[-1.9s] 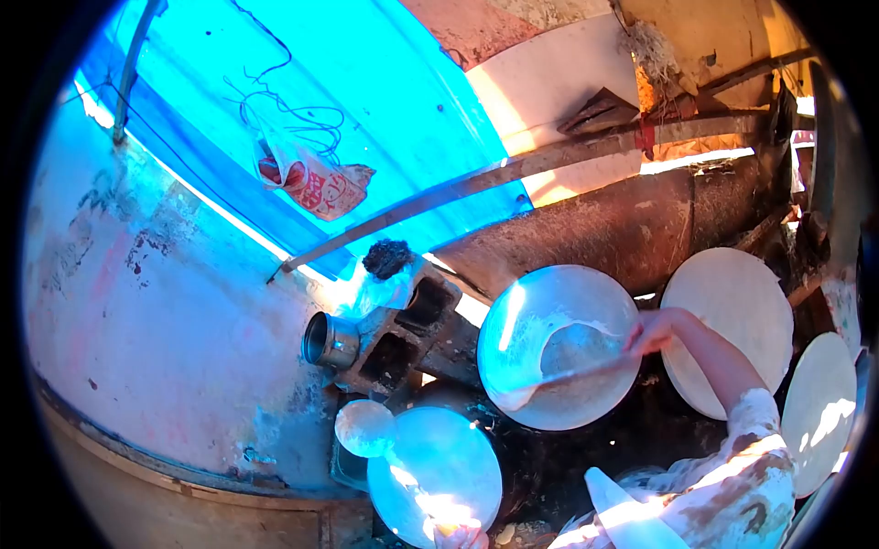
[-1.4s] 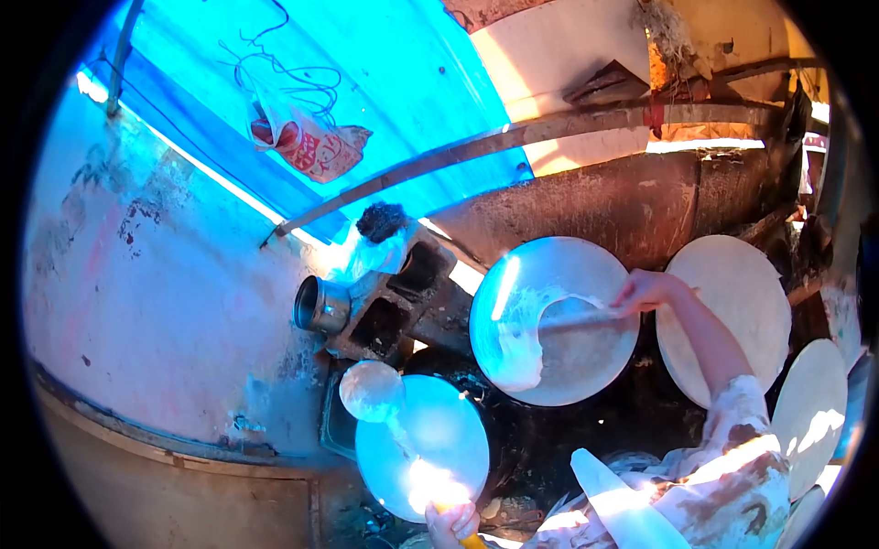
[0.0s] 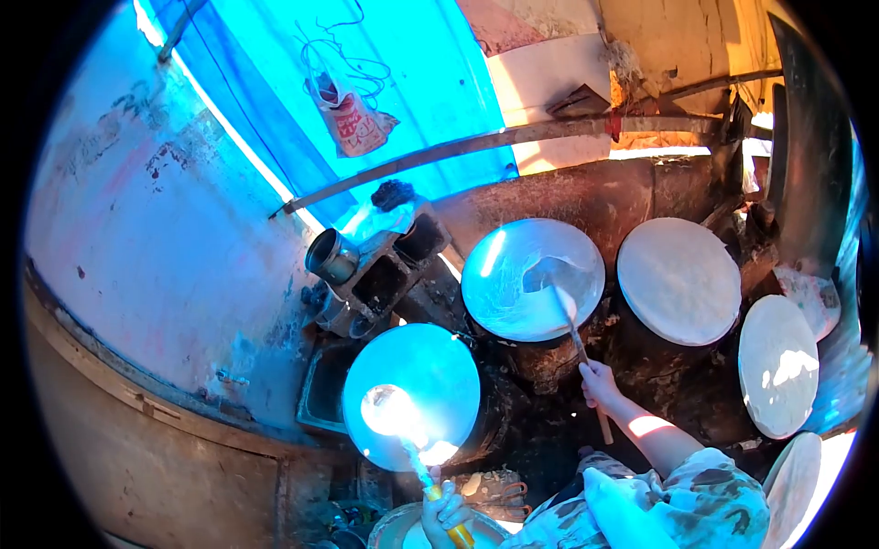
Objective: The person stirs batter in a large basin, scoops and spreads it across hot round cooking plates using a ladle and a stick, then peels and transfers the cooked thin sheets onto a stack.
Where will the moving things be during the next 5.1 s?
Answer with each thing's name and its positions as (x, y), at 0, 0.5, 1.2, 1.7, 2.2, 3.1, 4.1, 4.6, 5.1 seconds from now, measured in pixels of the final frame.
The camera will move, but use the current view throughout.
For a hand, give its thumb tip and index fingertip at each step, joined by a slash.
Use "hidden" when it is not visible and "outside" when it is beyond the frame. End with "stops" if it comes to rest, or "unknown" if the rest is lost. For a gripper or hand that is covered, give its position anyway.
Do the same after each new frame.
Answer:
metal ladle with yellow handle: (418, 464) (418, 442) (452, 395) (470, 384) (477, 371) (525, 323) (472, 386) (441, 395) (507, 321)
long flat spreading stick: (581, 354) (594, 326) (607, 294) (571, 321) (576, 300) (620, 313) (599, 293) (515, 349) (630, 293)
left hand: (434, 495)/(439, 477) (438, 484)/(441, 464) (471, 433)/(476, 420) (480, 430)/(482, 414) (488, 427)/(491, 404) (544, 336)/(542, 340) (469, 410)/(470, 404) (445, 431)/(455, 421) (506, 354)/(513, 355)
right hand: (581, 366)/(577, 368) (598, 347)/(594, 344) (606, 306)/(605, 299) (567, 335)/(565, 327) (594, 317)/(586, 310) (610, 294)/(604, 288) (609, 303)/(600, 291) (547, 379)/(543, 362) (640, 313)/(646, 309)

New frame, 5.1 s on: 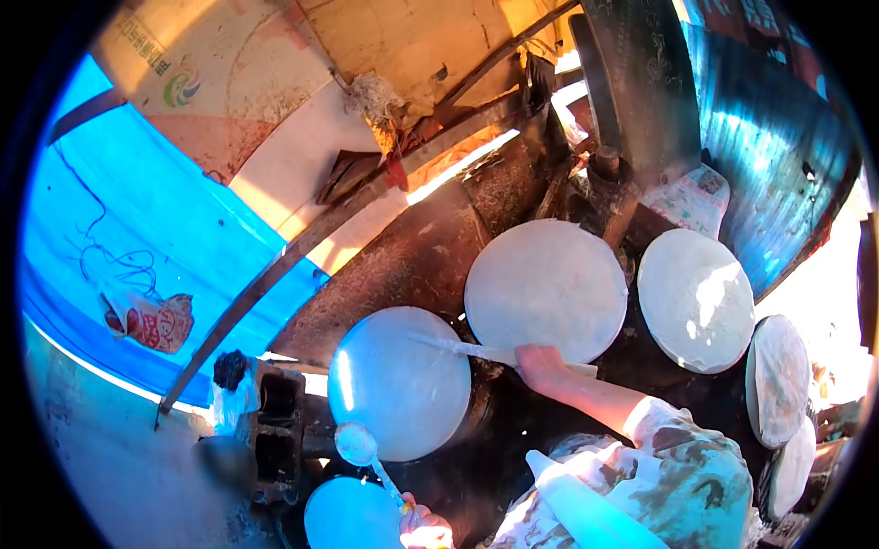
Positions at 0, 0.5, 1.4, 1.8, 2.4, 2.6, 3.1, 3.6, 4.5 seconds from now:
metal ladle with yellow handle: (387, 483) (412, 487) (705, 437) (813, 381) (795, 393) (768, 414) (716, 452) (770, 425) (817, 415)
long flat spreading stick: (497, 355) (528, 209) hidden hidden (776, 523) (814, 420) (763, 384) hidden hidden
thin pale round cooked sheet: (545, 292) (543, 247) (821, 367) (805, 452) (798, 464) (798, 464) (798, 464) (798, 464) hidden
thin round cooked sheet with browned spots: (779, 380) (779, 380) (779, 380) (779, 380) (779, 380) (779, 380) (793, 381) (847, 367) (801, 464)
left hand: (406, 511)/(413, 510) (424, 507)/(430, 517) (694, 461)/(698, 462) (806, 399)/(810, 399) (786, 411)/(797, 402) (758, 437)/(769, 425) (706, 476)/(721, 463) (757, 450)/(768, 445) (811, 431)/(818, 423)
right hand: (519, 369)/(523, 361) (592, 253)/(592, 249) unknown

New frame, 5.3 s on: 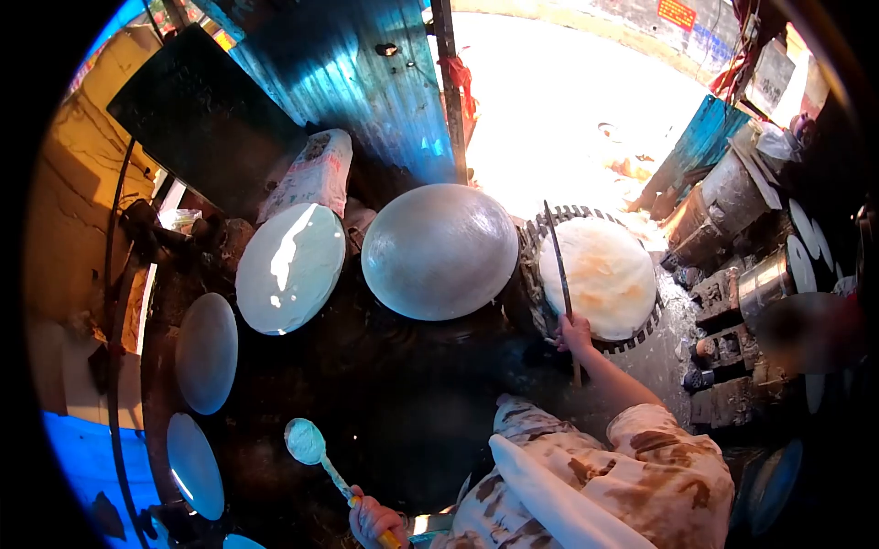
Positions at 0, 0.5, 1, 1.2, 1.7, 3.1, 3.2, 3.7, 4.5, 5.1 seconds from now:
metal ladle with yellow handle: (339, 482) (330, 478) outside outside outside outside outside (418, 310) (457, 210) (412, 219)
long flat spreading stick: (564, 291) (424, 374) (381, 467) (396, 518) outside outside outside (455, 289) (494, 244) (467, 239)
left hand: (353, 502)/(351, 506) (352, 499)/(344, 479) outside outside outside outside outside (437, 336)/(445, 321) (457, 250)/(454, 230) (421, 259)/(414, 238)
right hand: (563, 312)/(560, 321) (461, 385)/(468, 388) (424, 456)/(416, 457) (431, 504)/(418, 502) (442, 544)/(438, 541) outside (410, 536)/(396, 536) (512, 338)/(506, 323) (503, 279)/(503, 273) (476, 266)/(475, 263)

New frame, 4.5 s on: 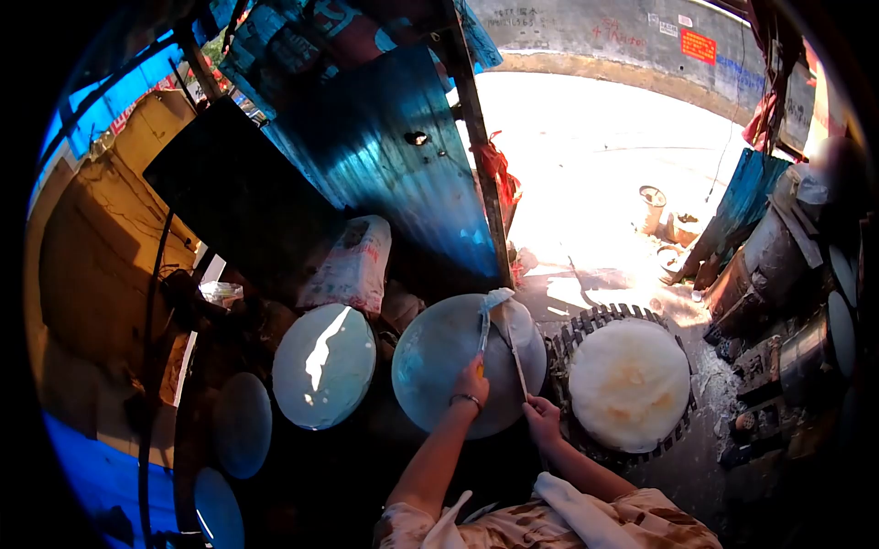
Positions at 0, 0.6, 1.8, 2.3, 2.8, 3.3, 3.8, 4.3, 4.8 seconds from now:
metal ladle with yellow handle: (483, 334) (439, 339) (344, 451) (339, 469) (342, 467) (353, 473) (357, 478) (379, 476) outside
long flat spreading stick: (519, 368) (493, 360) (502, 339) (469, 348) (487, 378) (489, 381) (477, 360) (510, 337) (424, 454)
left hand: (481, 375)/(480, 353) (446, 380)/(441, 358) (387, 499)/(384, 478) (371, 501)/(372, 480) (389, 506)/(374, 482) (392, 501)/(377, 479) (399, 507)/(383, 485) (412, 503)/(402, 483) outside
right hand: (525, 404)/(527, 396) (501, 389)/(501, 384) (520, 356)/(519, 354) (496, 356)/(493, 351) (518, 377)/(513, 377) (532, 371)/(524, 371) (515, 352)/(511, 352) (539, 347)/(534, 343) (438, 477)/(430, 463)

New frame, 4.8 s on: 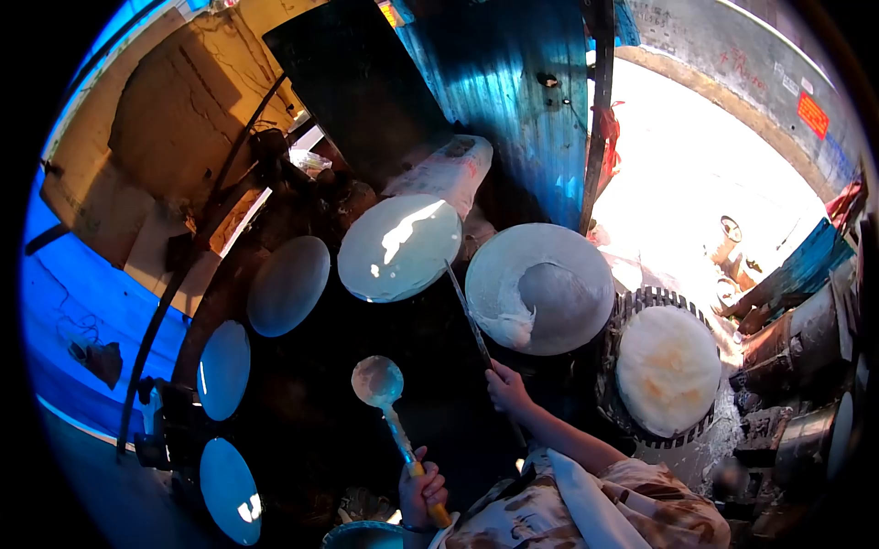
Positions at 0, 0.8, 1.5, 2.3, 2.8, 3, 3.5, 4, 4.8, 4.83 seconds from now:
metal ladle with yellow handle: (401, 439) (403, 454) (429, 413) (474, 386) (492, 397) (480, 397) (482, 386) (472, 398) (544, 331) (546, 330)
long flat spreading stick: (482, 347) (582, 374) (597, 358) (594, 342) (560, 329) (591, 298) (559, 307) (515, 335) (586, 358) (582, 357)
left hand: (429, 473)/(423, 450) (426, 491)/(424, 469) (436, 451)/(448, 429) (476, 429)/(486, 403) (496, 446)/(509, 420) (488, 450)/(496, 424) (488, 443)/(496, 417) (481, 450)/(489, 422) (562, 358)/(558, 346) (565, 354)/(560, 344)
right hand: (487, 374)/(483, 360) (587, 399)/(582, 404) (615, 398)/(613, 388) (588, 350)/(591, 341) (557, 342)/(554, 339) (590, 309)/(587, 307) (582, 321)/(578, 315) (531, 379)/(524, 368) (581, 389)/(579, 378) (578, 390)/(575, 381)

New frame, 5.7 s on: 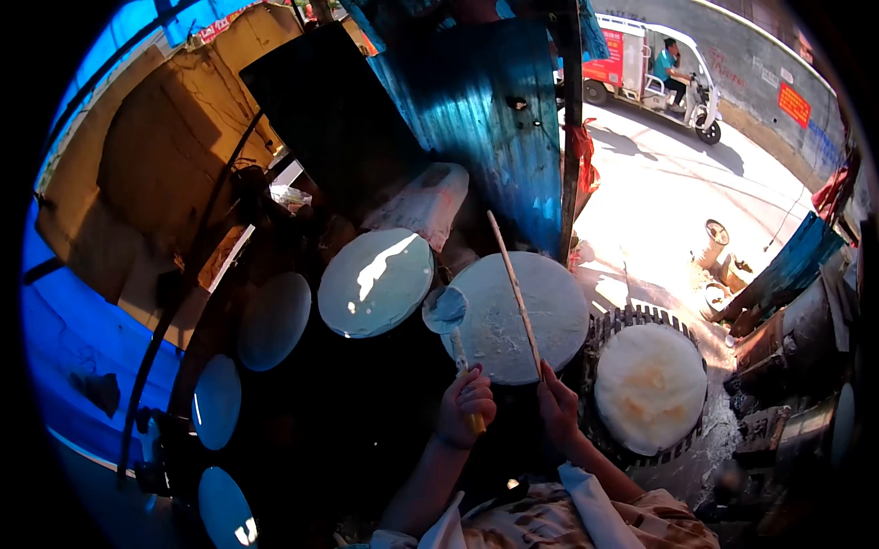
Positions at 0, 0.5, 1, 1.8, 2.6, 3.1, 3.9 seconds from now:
metal ladle with yellow handle: (460, 355) (410, 380) (457, 349) (376, 389) outside outside outside
long flat spreading stick: (523, 313) (556, 308) (532, 350) (490, 377) (350, 527) outside outside
left hand: (472, 372)/(477, 365) (427, 396)/(433, 384) (482, 383)/(476, 374) (382, 424)/(388, 402) outside outside outside
right hand: (538, 387)/(540, 362) (574, 330)/(571, 321) (547, 381)/(543, 374) (513, 403)/(511, 393) (379, 533)/(376, 525) outside outside

